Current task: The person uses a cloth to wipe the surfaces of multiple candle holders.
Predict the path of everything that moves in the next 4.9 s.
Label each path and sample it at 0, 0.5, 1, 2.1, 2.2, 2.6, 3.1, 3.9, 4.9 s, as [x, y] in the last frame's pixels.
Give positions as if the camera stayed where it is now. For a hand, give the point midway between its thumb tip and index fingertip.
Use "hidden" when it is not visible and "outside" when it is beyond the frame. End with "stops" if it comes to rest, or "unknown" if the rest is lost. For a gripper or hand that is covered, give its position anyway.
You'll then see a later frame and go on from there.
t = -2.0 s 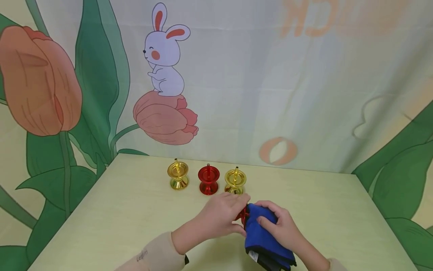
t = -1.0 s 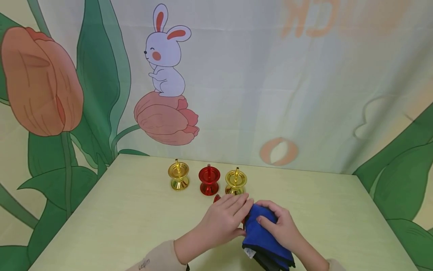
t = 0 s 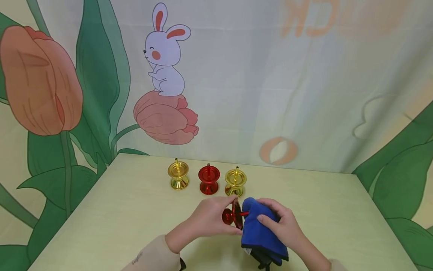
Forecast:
right hand: [254, 201] [254, 202] [245, 208] [246, 209] [246, 209] [247, 204] [249, 203] [245, 209] [246, 207]

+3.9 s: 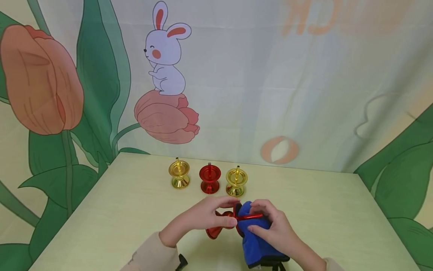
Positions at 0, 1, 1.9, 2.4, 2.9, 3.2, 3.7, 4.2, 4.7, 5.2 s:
red metallic candle holder: [229, 219] [233, 214] [228, 211] [231, 200] [234, 206] [234, 209] [236, 203] [236, 203] [238, 201] [237, 197]
blue cloth with black trim: [260, 238] [259, 234] [260, 222] [251, 227] [252, 230] [253, 231] [254, 227] [256, 226] stops
left hand: [238, 204] [242, 206] [230, 192] [228, 183] [231, 186] [232, 186] [229, 183] [234, 183] stops
right hand: [246, 208] [247, 206] [255, 197] [252, 199] [250, 199] [250, 199] [252, 197] stops

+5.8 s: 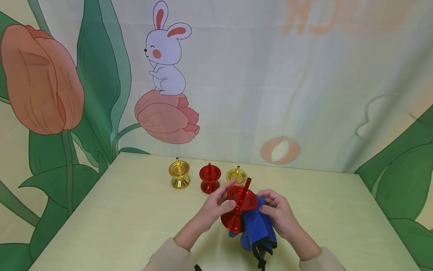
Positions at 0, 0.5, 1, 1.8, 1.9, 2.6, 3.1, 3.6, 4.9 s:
red metallic candle holder: [239, 206] [239, 198] [240, 203] [247, 205] [250, 201] [262, 192] [267, 191] [271, 189] [276, 187]
blue cloth with black trim: [258, 227] [259, 223] [261, 226] [296, 220] [308, 219] [367, 223] [338, 221] [326, 214] [321, 213]
left hand: [235, 184] [235, 183] [239, 188] [245, 185] [246, 183] [259, 177] [264, 176] [268, 176] [273, 186]
right hand: [254, 197] [255, 195] [257, 197] [292, 194] [303, 193] [351, 189] [325, 189] [325, 188] [315, 186]

